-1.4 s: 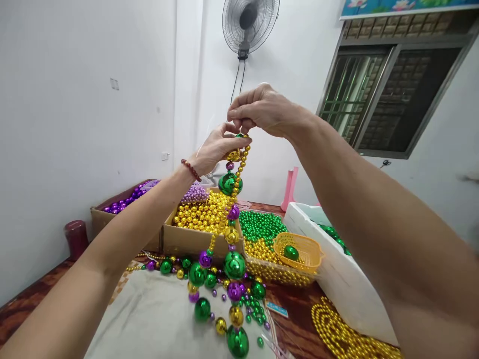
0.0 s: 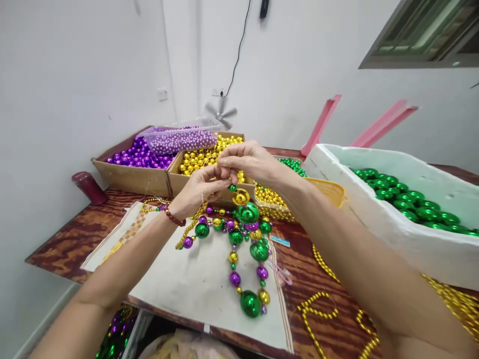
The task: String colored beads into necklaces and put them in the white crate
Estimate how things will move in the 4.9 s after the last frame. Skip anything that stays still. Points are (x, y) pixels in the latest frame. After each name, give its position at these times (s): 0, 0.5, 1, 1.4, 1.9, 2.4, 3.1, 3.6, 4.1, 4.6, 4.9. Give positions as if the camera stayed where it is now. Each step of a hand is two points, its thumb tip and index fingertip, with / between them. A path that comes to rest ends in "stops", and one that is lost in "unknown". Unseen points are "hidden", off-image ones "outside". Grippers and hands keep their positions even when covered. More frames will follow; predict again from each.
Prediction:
green, purple and gold bead necklace: (239, 239) (231, 249) (212, 238) (233, 255) (235, 255) (230, 253) (232, 252) (235, 254) (242, 254) stops
left hand: (234, 181)/(229, 182) (210, 212)/(203, 217) (202, 219)/(196, 222) (206, 241)/(200, 242) (204, 246)/(197, 248) (194, 245)/(189, 250) (196, 237)/(192, 240) (209, 244)/(201, 240) (216, 246)/(205, 245) (217, 249)/(205, 247) (214, 246)/(204, 246)
right hand: (217, 165)/(222, 172) (202, 197)/(206, 200) (205, 223)/(202, 227) (210, 254)/(204, 255) (208, 267)/(204, 270) (196, 247)/(191, 258) (204, 242)/(201, 251) (209, 246)/(205, 253) (212, 247)/(207, 255) (214, 250)/(211, 253) (216, 250)/(213, 253)

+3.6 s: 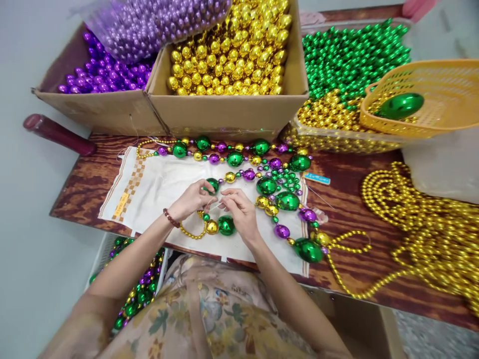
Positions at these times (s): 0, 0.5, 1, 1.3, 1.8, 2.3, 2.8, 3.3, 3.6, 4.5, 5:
green, purple and gold bead necklace: (260, 207) (269, 206) (272, 207) (272, 208) (270, 209) (269, 209) (268, 208) (274, 209) (269, 208) stops
left hand: (224, 198)/(213, 191) (233, 201)/(219, 196) (235, 205)/(219, 199) (230, 202)/(217, 198) (231, 207)/(220, 197) (231, 203)/(218, 197) (226, 206)/(223, 205) (229, 206)/(222, 205) (229, 206)/(221, 204) (227, 207)/(220, 207) (224, 202)/(217, 204)
right hand: (224, 199)/(220, 206) (228, 200)/(222, 209) (231, 205)/(227, 207) (233, 203)/(229, 207) (222, 209)/(210, 204) (228, 198)/(225, 199) (239, 196)/(241, 194) (239, 186)/(239, 181) (226, 208)/(220, 211) (225, 207)/(220, 207) (227, 207)/(224, 206)

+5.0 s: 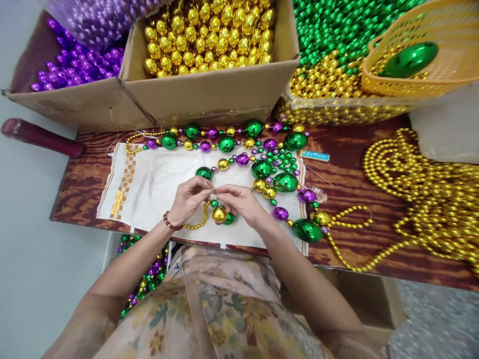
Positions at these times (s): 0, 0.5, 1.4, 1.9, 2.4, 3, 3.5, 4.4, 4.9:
green, purple and gold bead necklace: (260, 191) (260, 188) (250, 191) (257, 188) (256, 189) (248, 191) (259, 190) (259, 190) (257, 185)
left hand: (215, 191)/(208, 193) (212, 188)/(206, 190) (214, 191)/(209, 194) (208, 188)/(202, 189) (207, 185)/(200, 187) (214, 187)/(209, 185) (211, 186)/(205, 186) (208, 186)/(205, 189) (197, 180)/(192, 181)
right hand: (218, 196)/(216, 195) (232, 199)/(233, 202) (243, 193)/(237, 188) (227, 200)/(228, 207) (228, 183)/(230, 191) (222, 173)/(223, 181) (215, 186)/(211, 189) (207, 186)/(205, 187) (234, 193)/(234, 195)

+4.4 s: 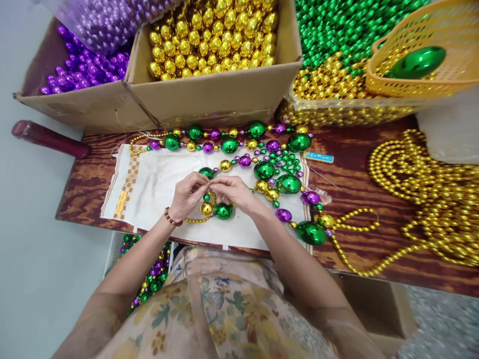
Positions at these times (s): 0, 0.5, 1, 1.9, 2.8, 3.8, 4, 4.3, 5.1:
small pink scissors: (320, 196) (320, 196) (320, 196) (320, 196) (320, 196) (320, 196) (320, 196) (316, 194) (231, 185)
left hand: (210, 186)/(207, 189) (199, 180)/(194, 182) (208, 183)/(201, 186) (202, 183)/(196, 187) (207, 177)/(206, 179) (217, 180)/(216, 181) (224, 180)/(220, 180) (224, 175)/(218, 178) (214, 173)/(212, 177)
right hand: (210, 186)/(207, 187) (237, 193)/(236, 196) (222, 190)/(225, 192) (230, 194)/(233, 195) (199, 186)/(202, 188) (320, 165)/(314, 169) (329, 190)/(323, 191) (309, 187)/(313, 191) (230, 191)/(227, 189)

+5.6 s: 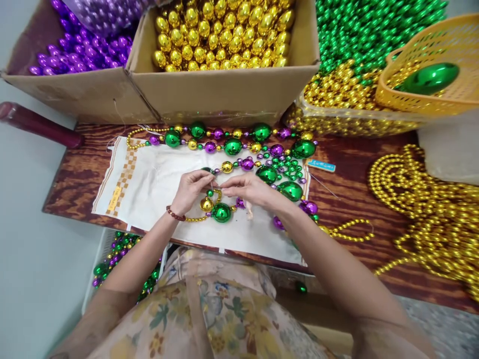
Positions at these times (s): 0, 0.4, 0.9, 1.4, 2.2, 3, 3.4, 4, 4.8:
green, purple and gold bead necklace: (253, 199) (253, 199) (252, 197) (251, 195) (246, 200) (244, 188) (243, 191) stops
small pink scissors: (234, 193) (233, 193) (325, 197) stops
small blue and yellow glue tube: (322, 165) (322, 165) (322, 165) (318, 162) (236, 177) (218, 136) (215, 137) (220, 130) (214, 134)
left hand: (216, 176)/(215, 179) (218, 176)/(216, 180) (211, 177)/(209, 180) (340, 297)/(345, 298) (205, 204)/(199, 196) (188, 145)/(191, 146) (192, 138)/(197, 143) (189, 138)/(197, 141) (191, 137)/(202, 138)
right hand: (222, 193)/(218, 193) (223, 192)/(219, 193) (323, 189)/(321, 188) (332, 172)/(325, 173) (237, 181)/(230, 180) (212, 135)/(219, 147) (208, 128)/(215, 144) (219, 132)/(212, 131) (208, 124)/(218, 143)

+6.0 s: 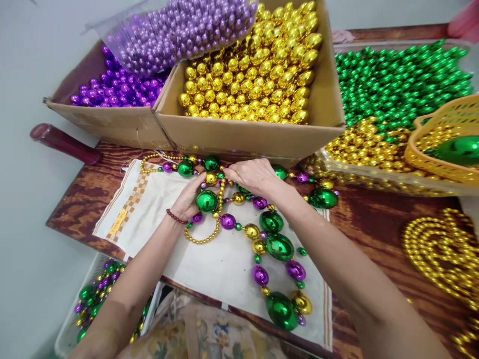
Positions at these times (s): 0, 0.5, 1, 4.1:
green, purple and gold bead necklace: (250, 233) (254, 234) (262, 256) (230, 189)
small blue and yellow glue tube: (227, 172) (249, 178) (342, 217) outside
left hand: (209, 172)/(215, 175) (209, 176)/(211, 179) (214, 206)/(215, 195) (104, 300)/(113, 279)
right hand: (224, 169)/(233, 178) (245, 177)/(246, 180) (345, 221)/(337, 218) unknown

